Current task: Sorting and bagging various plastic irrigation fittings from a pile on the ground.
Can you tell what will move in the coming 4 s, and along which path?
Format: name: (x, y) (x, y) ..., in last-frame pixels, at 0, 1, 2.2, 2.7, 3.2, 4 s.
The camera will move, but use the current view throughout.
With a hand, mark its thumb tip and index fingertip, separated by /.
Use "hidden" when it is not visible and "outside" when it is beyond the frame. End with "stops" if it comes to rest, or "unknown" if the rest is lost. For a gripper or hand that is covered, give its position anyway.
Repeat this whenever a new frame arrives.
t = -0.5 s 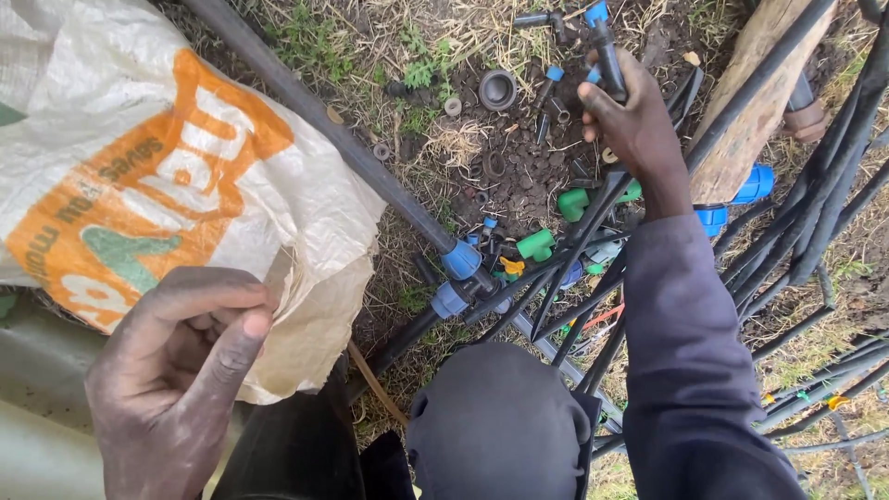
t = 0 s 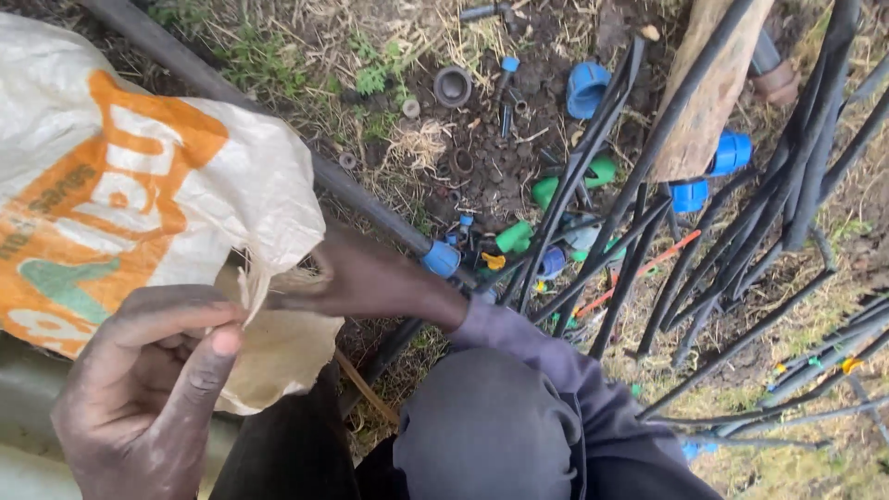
white and orange printed bag: (153, 208) (113, 233) (104, 234) (173, 212) (163, 244) (309, 310)
bunch of small black and grey fittings: (489, 64) (500, 71) (467, 98) hidden hidden hidden
large blue plastic cap: (588, 90) (588, 90) (588, 90) (588, 90) (575, 150) (552, 256)
left hand: (235, 332)/(225, 315) (205, 349)/(202, 332) (209, 350)/(206, 332) (234, 337)/(229, 318) (265, 345)/(257, 323) (434, 328)/(422, 277)
right hand: (268, 308)/(247, 231) (492, 84)/(502, 87) (482, 106)/(466, 108) (251, 314)/(247, 268) (569, 120)/(579, 69) (534, 264)/(530, 218)

